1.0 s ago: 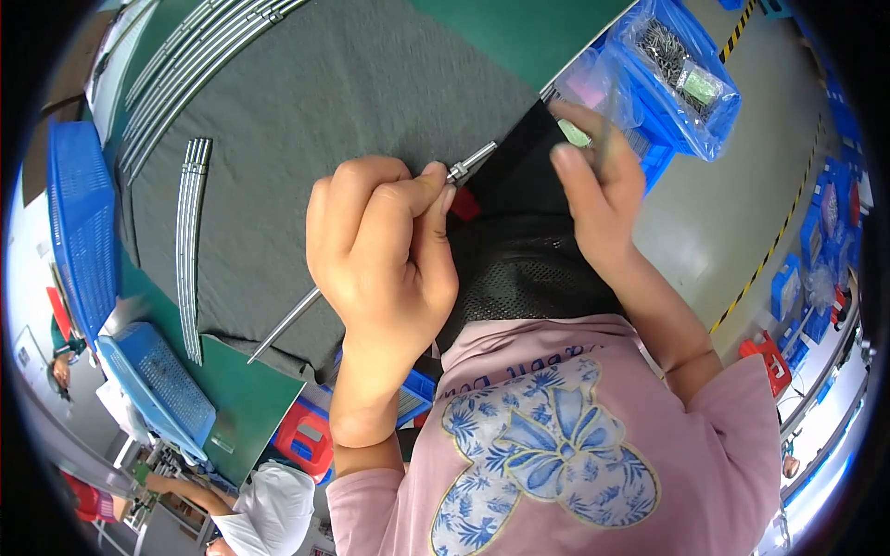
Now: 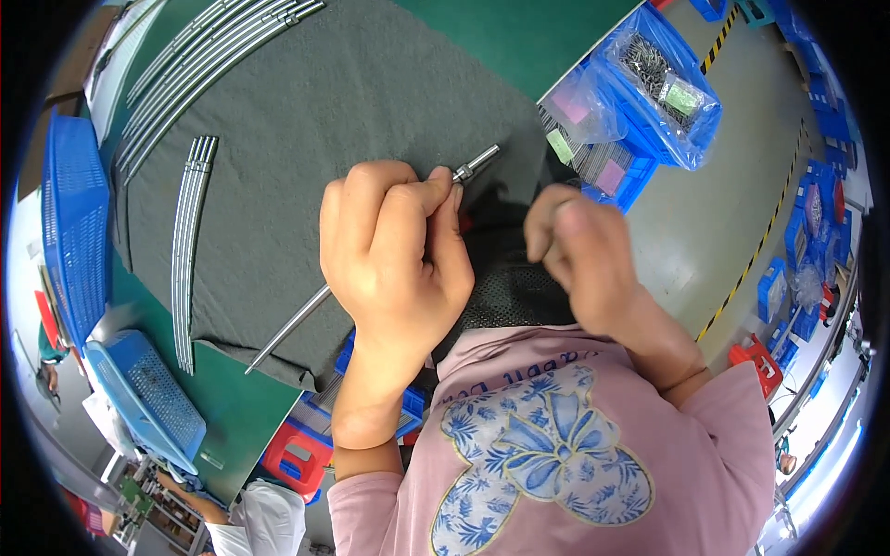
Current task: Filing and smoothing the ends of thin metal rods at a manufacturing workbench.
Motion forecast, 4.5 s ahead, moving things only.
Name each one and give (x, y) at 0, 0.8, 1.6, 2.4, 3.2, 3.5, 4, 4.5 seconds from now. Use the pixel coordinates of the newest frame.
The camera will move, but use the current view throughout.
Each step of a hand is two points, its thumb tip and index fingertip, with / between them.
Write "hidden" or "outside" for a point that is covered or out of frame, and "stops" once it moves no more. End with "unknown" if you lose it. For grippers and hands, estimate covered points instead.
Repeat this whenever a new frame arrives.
thin steel rod with collar: hidden (377, 251) (377, 249) (377, 250) (376, 253) (374, 249) (372, 257) (353, 270)
small flat metal file: hidden (498, 201) (493, 200) (462, 162) (484, 197) (533, 220) hidden hidden
right hand: (546, 203)/(540, 238) (505, 220)/(516, 260) (497, 227)/(509, 269) (489, 200)/(498, 256) (493, 208)/(504, 265) (540, 241)/(534, 274) (527, 170)/(530, 160) (561, 147)/(579, 148)

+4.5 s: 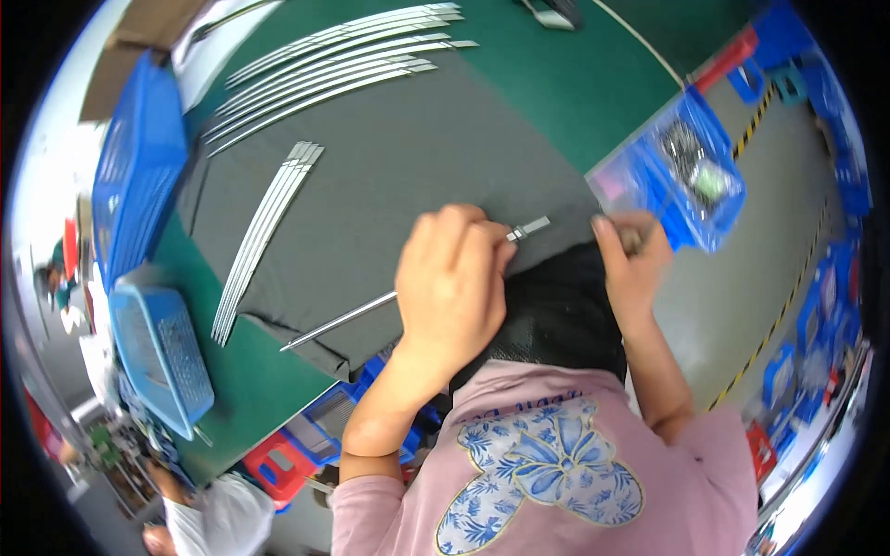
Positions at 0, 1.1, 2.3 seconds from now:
thin steel rod with collar: (414, 286) (307, 118) (307, 118)
small flat metal file: hidden (639, 228) (533, 237)
thin steel rod with collar: hidden (267, 248) (412, 276)
left hand: (497, 246)/(497, 239) (305, 197)/(296, 195) (476, 251)/(476, 239)
right hand: (594, 220)/(609, 223) (647, 222)/(617, 224) (550, 271)/(543, 279)

